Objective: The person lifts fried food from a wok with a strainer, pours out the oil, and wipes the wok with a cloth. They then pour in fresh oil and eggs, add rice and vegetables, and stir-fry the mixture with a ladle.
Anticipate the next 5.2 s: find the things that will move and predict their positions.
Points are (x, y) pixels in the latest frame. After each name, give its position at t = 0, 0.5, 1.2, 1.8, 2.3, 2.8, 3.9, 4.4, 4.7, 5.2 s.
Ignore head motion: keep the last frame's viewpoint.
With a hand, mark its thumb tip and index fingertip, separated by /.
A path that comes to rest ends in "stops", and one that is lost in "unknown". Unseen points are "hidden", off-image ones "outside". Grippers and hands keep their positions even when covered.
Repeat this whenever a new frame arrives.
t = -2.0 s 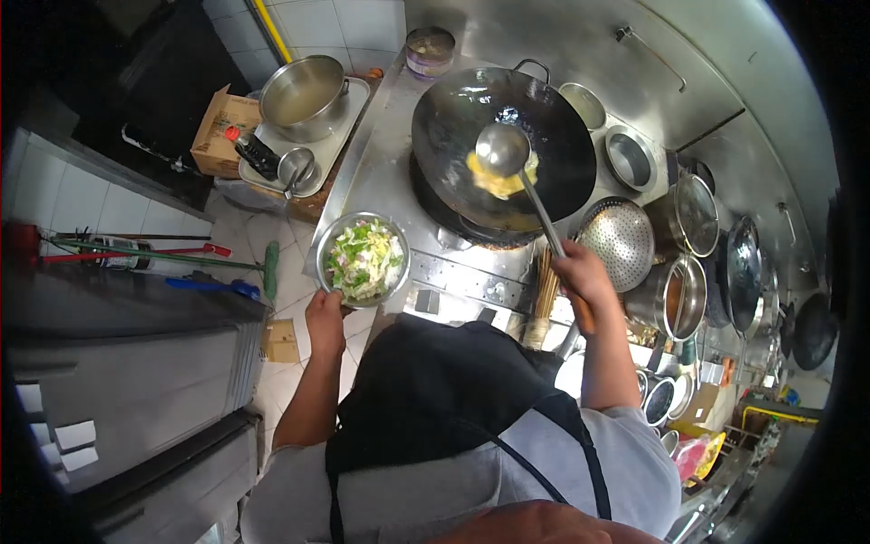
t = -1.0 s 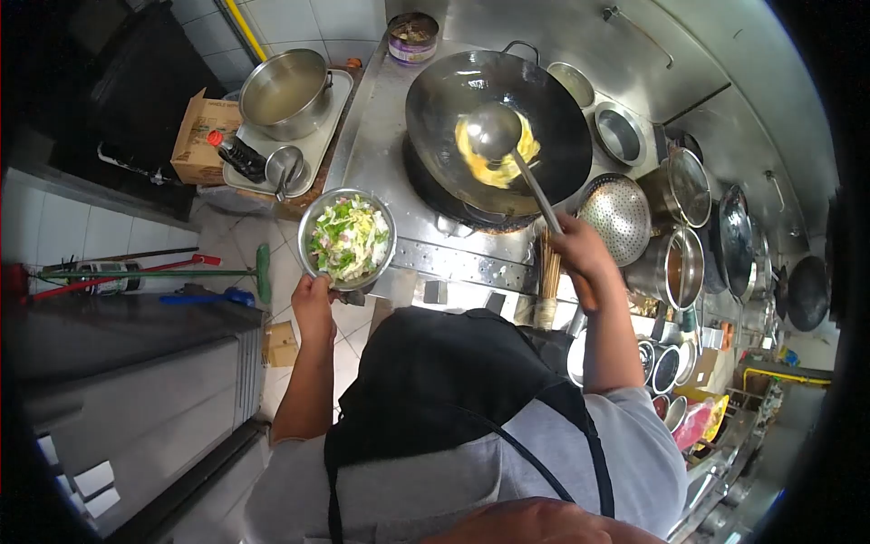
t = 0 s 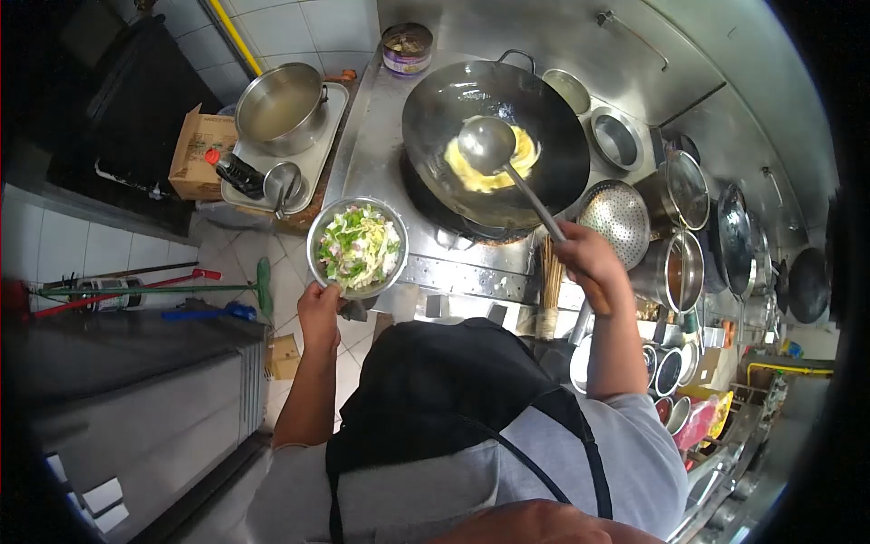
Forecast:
long metal ladle with wooden handle: (519, 181) (550, 174) (609, 183) (575, 178) (553, 239) (586, 477) (514, 259) (522, 202) (555, 186) (558, 182)
small steel bowl: (357, 246) (364, 210) (495, 112) (483, 59) (410, 126) (551, 514) hidden hidden hidden hidden
dark gray cloth: (353, 310) (353, 310) (353, 310) (353, 310) (353, 310) (353, 310) (353, 310) (358, 290) (383, 304) (475, 249)
rice and chopped vegetable mixture: (359, 248) (363, 211) (491, 137) (505, 158) (500, 164) (502, 168) (502, 168) (483, 152) (493, 154) (495, 157)
left hand: (335, 285)/(337, 282) (337, 248)/(342, 242) (479, 129)/(475, 125) (455, 78)/(448, 75) (383, 167)/(381, 159) (549, 502)/(547, 499) (358, 323)/(358, 321) (356, 286)/(342, 275) (380, 297)/(379, 284) (458, 240)/(466, 236)
right hand: (561, 250)/(550, 227) (553, 234)/(555, 210) (592, 296)/(599, 288) (579, 288)/(584, 245) (548, 290)/(549, 253) (494, 506)/(492, 498) (521, 315)/(549, 280) (543, 303)/(558, 260) (585, 287)/(588, 242) (587, 250)/(581, 210)

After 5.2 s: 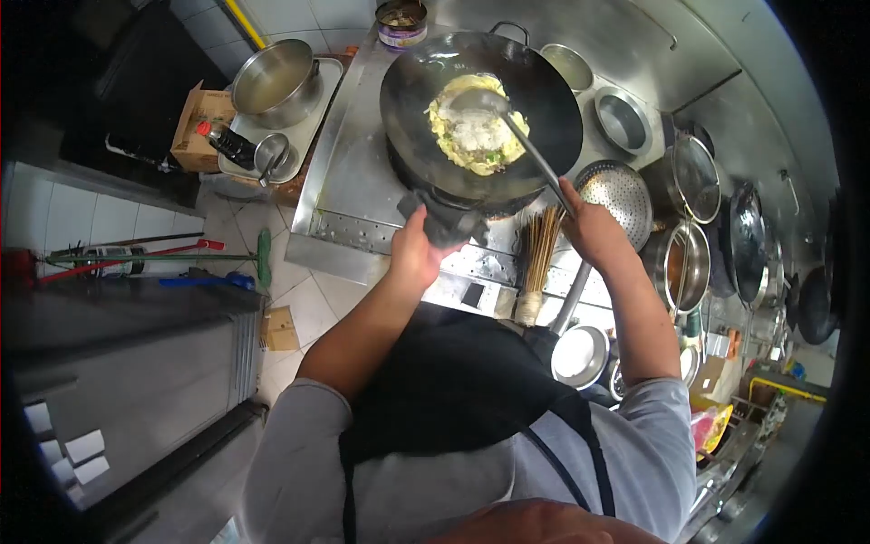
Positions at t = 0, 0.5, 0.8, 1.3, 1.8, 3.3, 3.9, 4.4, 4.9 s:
black wok: (480, 118) (483, 120) (467, 142) (468, 135) (476, 119) (470, 135) (467, 163) (457, 233) (456, 254)
long metal ladle with wooden handle: (527, 146) (521, 168) (515, 228) (548, 179) (518, 156) (504, 181) (487, 230) (481, 321) (489, 344)
dark gray cloth: (446, 220) (466, 217) (458, 267) (460, 249) (461, 216) (441, 264) (429, 302) (427, 375) (420, 389)
rice and chopped vegetable mixture: (477, 126) (479, 124) (467, 135) (461, 95) (476, 121) (476, 104) (461, 189) (470, 248) (473, 259)
left hand: (422, 207)/(435, 205) (443, 179)/(458, 188) (452, 230)/(457, 229) (447, 223)/(455, 225) (447, 184)/(459, 188) (435, 240)/(446, 245) (425, 274)/(436, 280) (420, 355)/(436, 351) (409, 368)/(419, 360)
right hand: (569, 228)/(563, 183) (570, 257)/(566, 211) (585, 349)/(585, 290) (564, 314)/(576, 273) (554, 219)/(551, 196) (532, 300)/(542, 252) (506, 332)/(521, 292) (489, 392)/(505, 357) (513, 319)/(510, 313)

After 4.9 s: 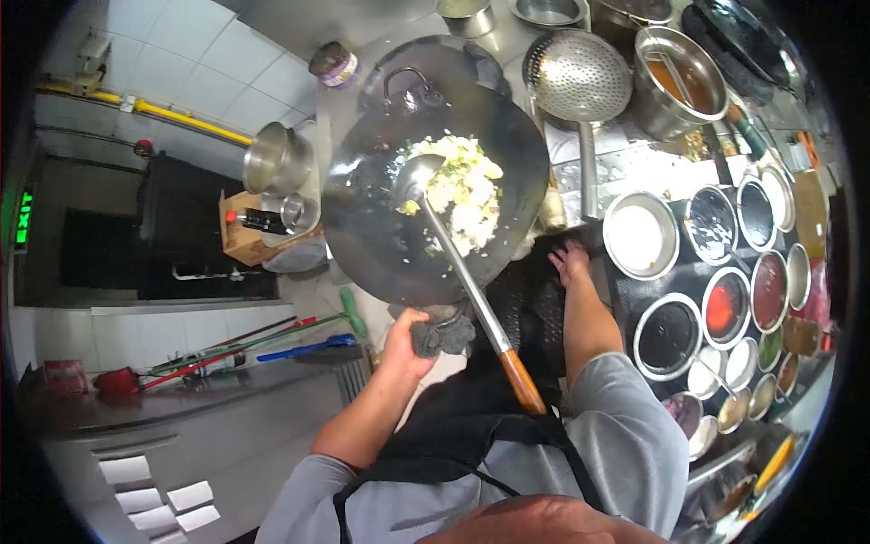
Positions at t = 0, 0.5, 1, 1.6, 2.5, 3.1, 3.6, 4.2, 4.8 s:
black wok: (435, 193) (427, 173) (426, 161) (382, 103) (373, 82) (378, 88) (389, 108) (380, 88) (395, 86)
long metal ladle with wooden handle: (454, 258) (454, 258) (454, 258) (454, 258) (381, 86) (375, 84) (393, 80) (336, 71) (271, 38)
dark gray cloth: (443, 330) (438, 307) (432, 295) (407, 190) (413, 157) (420, 168) (430, 220) (418, 177) (434, 170)
rice and chopped vegetable mixture: (459, 192) (451, 170) (444, 169) (386, 110) (374, 81) (361, 77) (361, 65) (351, 78) (326, 73)
left hand: (422, 311)/(435, 302) (422, 287)/(431, 282) (412, 276)/(428, 267) (387, 171)/(403, 169) (385, 145)/(406, 140) (405, 156)/(411, 154) (410, 197)/(425, 190) (404, 165)/(411, 163) (416, 159)/(429, 158)
right hand: (565, 242)/(561, 238) (569, 231)/(568, 225) (571, 223)/(565, 219) (536, 240)/(540, 246) (465, 134)/(461, 100) (538, 101)/(510, 73) (517, 145)/(502, 106) (469, 72)/(456, 79) outside

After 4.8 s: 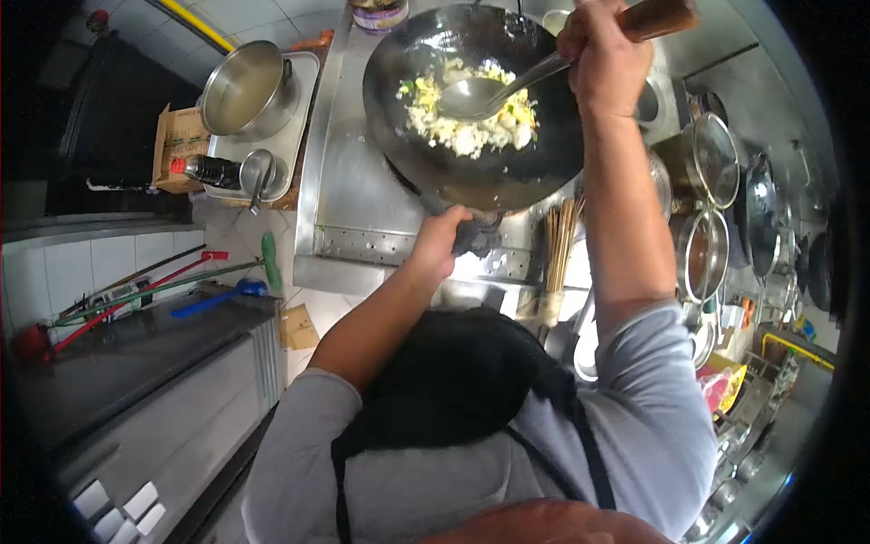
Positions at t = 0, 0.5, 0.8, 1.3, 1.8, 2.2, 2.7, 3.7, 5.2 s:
black wok: (476, 109) (479, 104) (482, 105) (477, 106) (484, 112) (470, 138) (476, 157) (475, 108) (478, 104)
long metal ladle with wooden handle: (530, 78) (579, 99) (558, 60) (544, 104) (547, 116) (531, 144) (594, 176) (593, 140) (575, 132)
dark gray cloth: (476, 237) (472, 230) (482, 237) (470, 230) (477, 239) (477, 276) (475, 313) (468, 236) (471, 239)
rice and chopped vegetable mixture: (469, 109) (470, 89) (470, 94) (475, 95) (478, 111) (469, 131) (490, 127) (466, 108) (466, 87)
left hand: (461, 215)/(474, 218) (445, 204)/(471, 204) (468, 210)/(485, 216) (452, 195)/(479, 205) (471, 217)/(478, 222) (471, 255)/(480, 255) (462, 278)/(478, 275) (456, 202)/(469, 214) (467, 206)/(474, 215)
right hand: (587, 12)/(590, 32) (648, 36)/(653, 64) outside/(610, 7) (576, 40)/(588, 70) (611, 32)/(617, 60) (610, 58)/(617, 92) (671, 114)/(667, 140) (683, 73)/(686, 101) (619, 81)/(631, 113)

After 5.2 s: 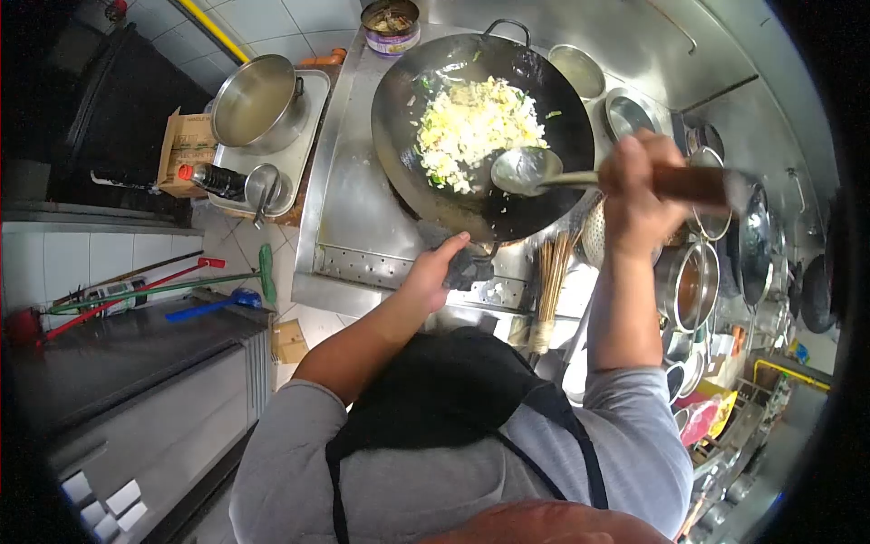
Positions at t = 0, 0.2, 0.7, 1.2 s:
black wok: (483, 139) (483, 137) (483, 142) (473, 206)
long metal ladle with wooden handle: (574, 178) (582, 140) (546, 170) (571, 227)
dark gray cloth: (469, 268) (473, 268) (474, 267) (457, 347)
rice and chopped vegetable mixture: (476, 129) (475, 131) (474, 155) (491, 164)
left hand: (467, 237)/(473, 245) (470, 234)/(479, 244) (468, 247)/(474, 250) (458, 305)/(471, 303)
right hand: (618, 129)/(626, 160) (635, 87)/(644, 117) (598, 86)/(607, 118) (647, 196)/(636, 205)

